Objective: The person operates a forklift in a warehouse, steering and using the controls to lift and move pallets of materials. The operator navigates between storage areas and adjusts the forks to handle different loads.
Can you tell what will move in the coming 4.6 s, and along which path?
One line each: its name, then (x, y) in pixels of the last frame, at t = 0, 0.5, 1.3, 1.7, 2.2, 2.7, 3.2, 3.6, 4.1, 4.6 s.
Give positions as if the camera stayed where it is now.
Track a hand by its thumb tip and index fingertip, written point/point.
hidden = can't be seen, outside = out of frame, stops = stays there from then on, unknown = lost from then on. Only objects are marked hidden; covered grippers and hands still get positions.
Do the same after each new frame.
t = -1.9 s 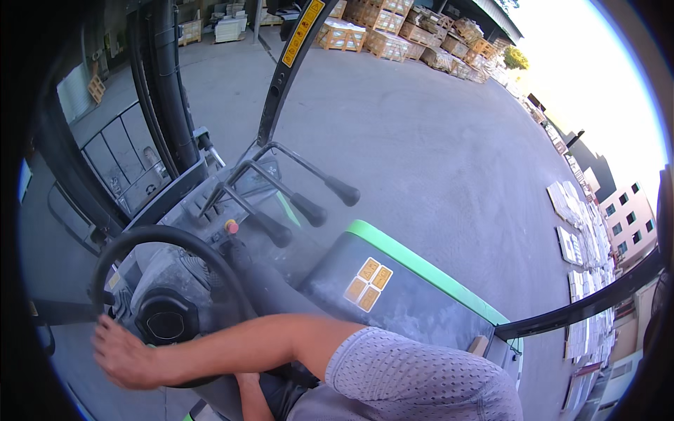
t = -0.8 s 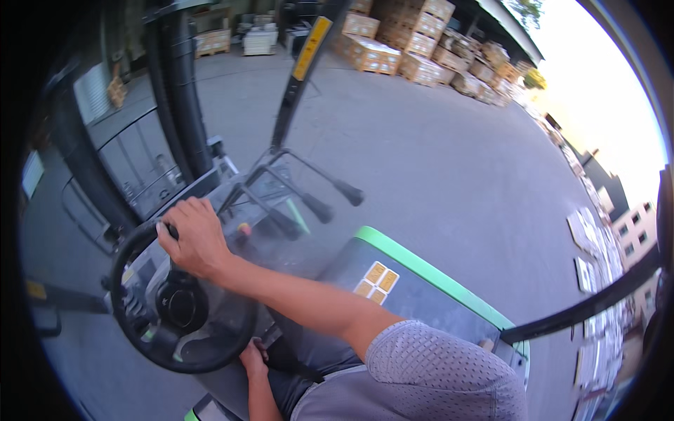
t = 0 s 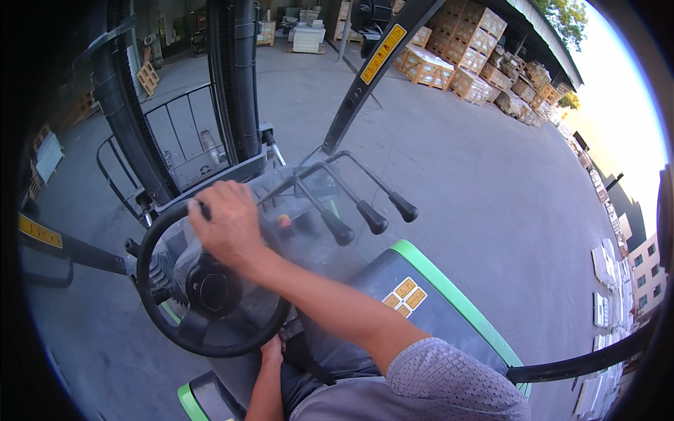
black steering wheel: (215, 284) (254, 332) (231, 392) (225, 399) (264, 407) (263, 410) (276, 418) (280, 409) (279, 377) (257, 369)
left hand: (277, 322)/(285, 332) (300, 348)/(309, 357) (275, 398)/(282, 402) (274, 398)/(281, 403) (299, 392)/(306, 400) (283, 398)/(291, 398) (166, 408)/(177, 392) (157, 394)/(171, 382) (170, 363)/(179, 360) (154, 360)/(166, 352)
right hand: (200, 206)/(208, 205) (329, 331)/(336, 329) outside outside (216, 414)/(228, 417) outside outside outside outside outside

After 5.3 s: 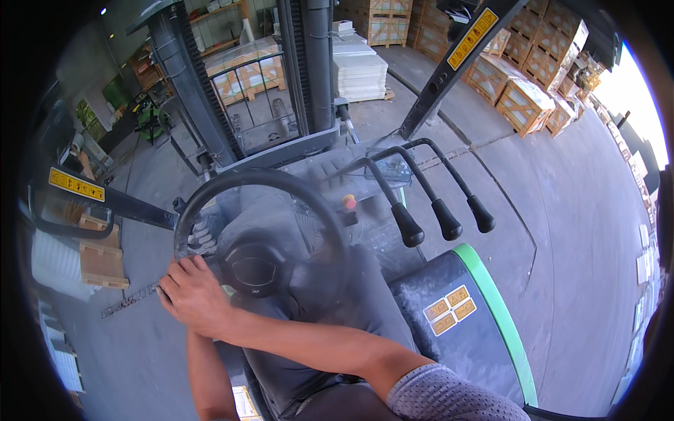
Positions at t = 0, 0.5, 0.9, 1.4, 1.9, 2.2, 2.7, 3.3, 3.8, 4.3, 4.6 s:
black steering wheel: (257, 261) (255, 233) (267, 231) (273, 212) (273, 202) (277, 187) stops
black hydraulic control lever: (445, 220) (445, 220) (445, 220) (445, 220) (445, 220) (445, 220) (438, 167) (455, 197) (445, 201) (437, 165) (362, 152)
left hand: (177, 275)/(191, 273) (171, 239)/(187, 238) (198, 236)/(203, 235) (204, 223)/(206, 220) (205, 225)/(204, 221) (206, 218)/(210, 212) (200, 223)/(210, 220) (209, 227)/(219, 229) (209, 228)/(220, 229) (217, 229)/(225, 228) (219, 230)/(224, 231)
right hand: (166, 292)/(168, 284) (162, 205)/(170, 206) (184, 191)/(192, 190) (186, 227)/(192, 221) (207, 228)/(208, 202) (370, 174)/(373, 162) (427, 163)/(432, 162) (446, 194)/(451, 192) (438, 198)/(444, 196) (439, 164)/(452, 146) (321, 213)/(320, 184)

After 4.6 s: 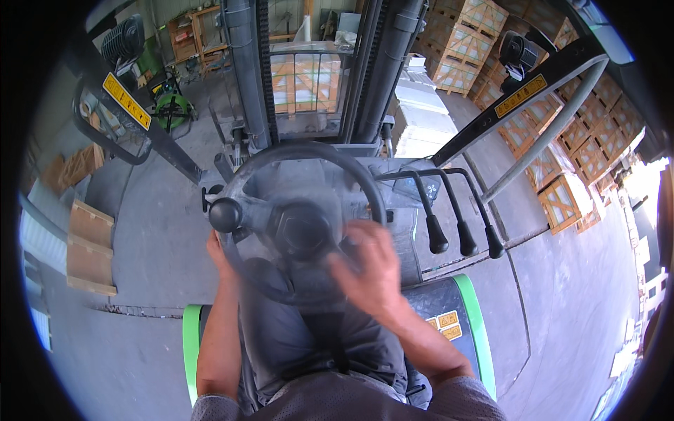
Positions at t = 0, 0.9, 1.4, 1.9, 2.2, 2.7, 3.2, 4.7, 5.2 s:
black steering wheel: (301, 228) (272, 265) (261, 300) (218, 204) (216, 195) (218, 205) (240, 218) (264, 148) (221, 195)
left hand: (222, 227)/(227, 230) (200, 247)/(207, 256) (181, 251)/(189, 265) (168, 213)/(168, 209) (167, 206)/(170, 202) (171, 223)/(177, 229) (186, 236)/(192, 239) (215, 177)/(222, 185) (203, 206)/(211, 213)
right hand: (339, 256)/(348, 228) (232, 190)/(234, 179) (300, 267)/(306, 259) (167, 273)/(168, 263) (139, 185)/(145, 175) (255, 188)/(263, 180) (227, 299)/(227, 290) (304, 162)/(303, 155) (204, 154)/(208, 149)

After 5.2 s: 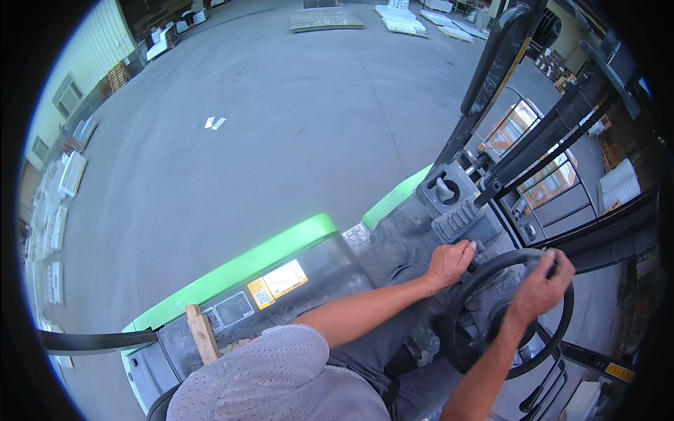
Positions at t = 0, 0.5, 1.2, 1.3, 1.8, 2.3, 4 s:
black steering wheel: (510, 319) (517, 330) (542, 330) (538, 323) (535, 295) (551, 288) (476, 353)
left hand: (474, 246)/(467, 253) (481, 251)/(473, 258) (494, 259)/(486, 271) (493, 251)/(485, 264) (469, 214)/(467, 217) (473, 192)/(468, 191) (443, 240)/(445, 245)
right hand: (550, 260)/(554, 259) (521, 375)/(524, 373) (505, 372)/(512, 370) (532, 368)/(539, 367) (509, 260)/(521, 253) (543, 315)/(551, 319) (528, 363)/(540, 367)

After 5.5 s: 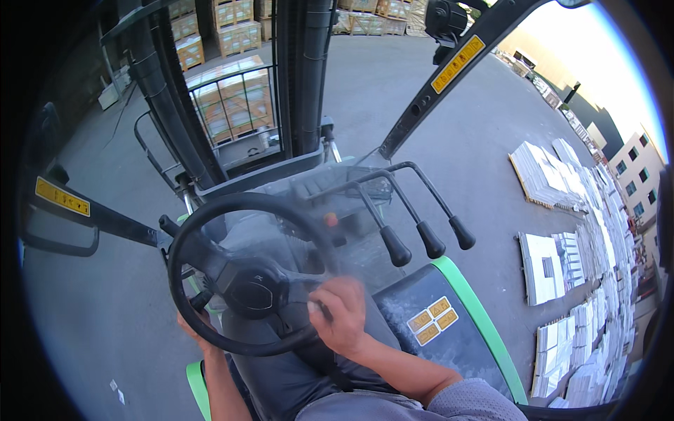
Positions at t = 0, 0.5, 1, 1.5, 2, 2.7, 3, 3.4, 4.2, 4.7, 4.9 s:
black steering wheel: (254, 282) (274, 367) (262, 406) (262, 365) (246, 370) (191, 333) (232, 381) (270, 398) (282, 382) (301, 367) (291, 382)
left hand: (193, 302)/(192, 300) (182, 336)/(186, 338) (161, 346)/(171, 345) (178, 321)/(174, 317) (162, 324)/(165, 320) (145, 275)/(154, 278) (149, 316)/(158, 328) (174, 337)/(191, 340) (186, 333)/(199, 335) (195, 332)/(209, 332) (193, 322)/(206, 324)
right hand: (309, 302)/(313, 293) outside (166, 372)/(170, 368) outside/(216, 417) outside (150, 256)/(156, 257) (281, 400)/(288, 400) (320, 362)/(327, 361) (325, 330)/(328, 326) (365, 376)/(370, 375) (210, 313)/(217, 311)

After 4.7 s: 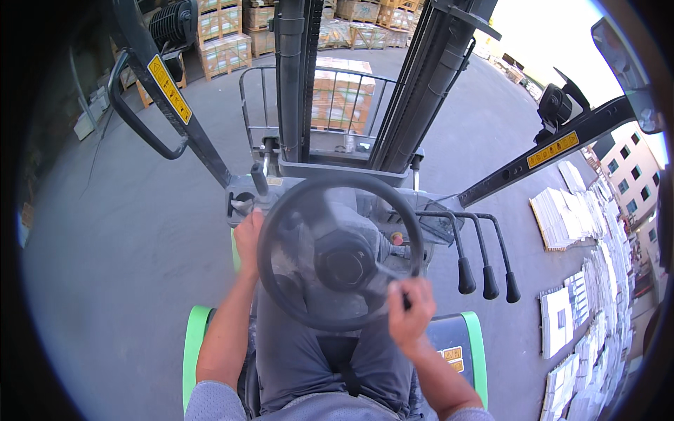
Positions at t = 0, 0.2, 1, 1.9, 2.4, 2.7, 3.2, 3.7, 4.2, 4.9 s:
black steering wheel: (342, 258) (340, 248) (336, 220) (300, 132) (297, 118) (292, 109) (293, 114) (292, 102) (291, 108) (289, 108)
left hand: (255, 212)/(261, 224) (257, 205)/(261, 218) (258, 188)/(263, 201) (252, 139)/(248, 138) (249, 114)/(251, 128) (247, 106)/(244, 116) (244, 110)/(245, 123) (246, 107)/(247, 123) (247, 106)/(250, 120) (243, 116)/(246, 129)
right hand: (390, 287)/(395, 287) (321, 159)/(325, 161) (243, 229)/(249, 227) (246, 104)/(251, 103) (325, 128)/(327, 126) (236, 97)/(240, 98) (249, 141)/(253, 135) (317, 110)/(319, 108) (238, 103)/(241, 100) (238, 112)/(241, 108)

